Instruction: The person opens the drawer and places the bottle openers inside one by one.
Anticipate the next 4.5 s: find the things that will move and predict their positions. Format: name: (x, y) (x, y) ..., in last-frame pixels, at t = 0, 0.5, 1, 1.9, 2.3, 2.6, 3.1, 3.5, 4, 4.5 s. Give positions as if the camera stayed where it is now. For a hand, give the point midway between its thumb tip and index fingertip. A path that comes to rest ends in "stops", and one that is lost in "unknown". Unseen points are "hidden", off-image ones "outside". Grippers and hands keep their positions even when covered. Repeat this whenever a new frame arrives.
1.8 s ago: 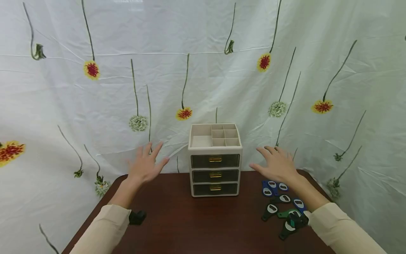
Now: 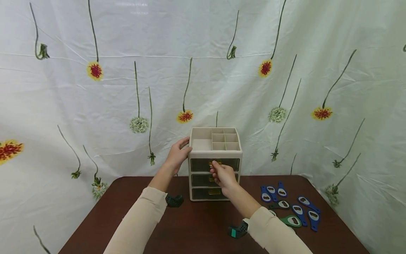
translucent top drawer with gold handle: (215, 164) (215, 166) (215, 169) (216, 171) (216, 173) (216, 174) (216, 175) (217, 176) (216, 178) (216, 179)
right hand: (204, 164) (204, 167) (204, 170) (205, 174) (205, 176) (206, 177) (206, 179) (207, 181) (205, 185) (206, 186)

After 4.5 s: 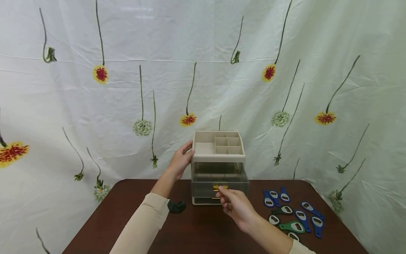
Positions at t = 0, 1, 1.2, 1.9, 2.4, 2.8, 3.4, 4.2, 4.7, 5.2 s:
black bottle opener: (273, 221) (273, 221) (273, 221) (273, 221) (273, 221) (273, 221) (273, 221) (270, 221) (268, 215) (270, 197)
right hand: (209, 190) (211, 196) (216, 189) (240, 172) (254, 175) (257, 194) (259, 213) (260, 223) (259, 217) (260, 198)

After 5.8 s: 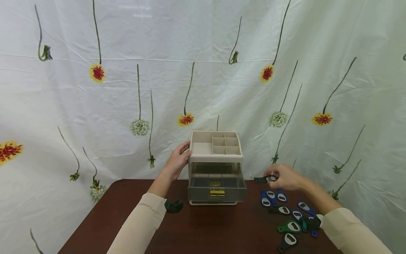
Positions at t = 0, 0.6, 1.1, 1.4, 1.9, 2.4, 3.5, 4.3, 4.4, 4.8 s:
black bottle opener: (266, 179) (245, 162) (215, 164) (207, 168) (204, 173) stops
right hand: (256, 179) (237, 164) (207, 164) (200, 169) (197, 169) (206, 168) (240, 173) (258, 205) (262, 210) (277, 230)

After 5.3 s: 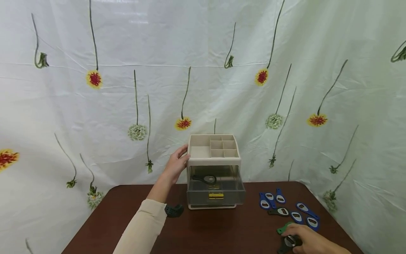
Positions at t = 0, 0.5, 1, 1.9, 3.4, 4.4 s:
black bottle opener: (288, 244) (286, 246) (280, 229) (254, 168) (202, 189) (202, 189)
right hand: (277, 243) (276, 244) (272, 229) (245, 170) (194, 174) (226, 171)

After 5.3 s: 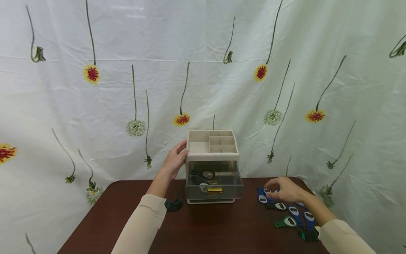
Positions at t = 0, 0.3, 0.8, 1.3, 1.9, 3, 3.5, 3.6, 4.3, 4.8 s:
green bottle opener: (286, 222) (286, 222) (285, 223) (281, 222) (275, 200) (239, 161) (226, 161) (224, 162) (223, 182) (223, 182)
right hand: (255, 192) (264, 205) (275, 222) (273, 222) (266, 202) (232, 162) (219, 163) (218, 164) (215, 163) (219, 168)

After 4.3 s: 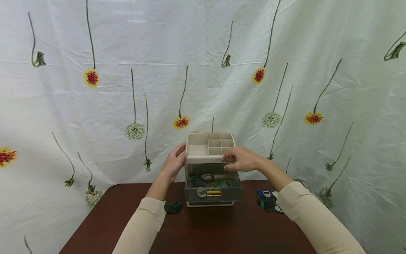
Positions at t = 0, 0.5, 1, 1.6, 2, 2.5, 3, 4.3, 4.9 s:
translucent top drawer with gold handle: (213, 186) (213, 186) (213, 186) (213, 186) (213, 186) (213, 186) (213, 183) (212, 177) (212, 175)
right hand: (215, 166) (218, 170) (213, 184) (209, 199) (206, 198) (206, 193) (206, 188) (204, 179) (203, 176)

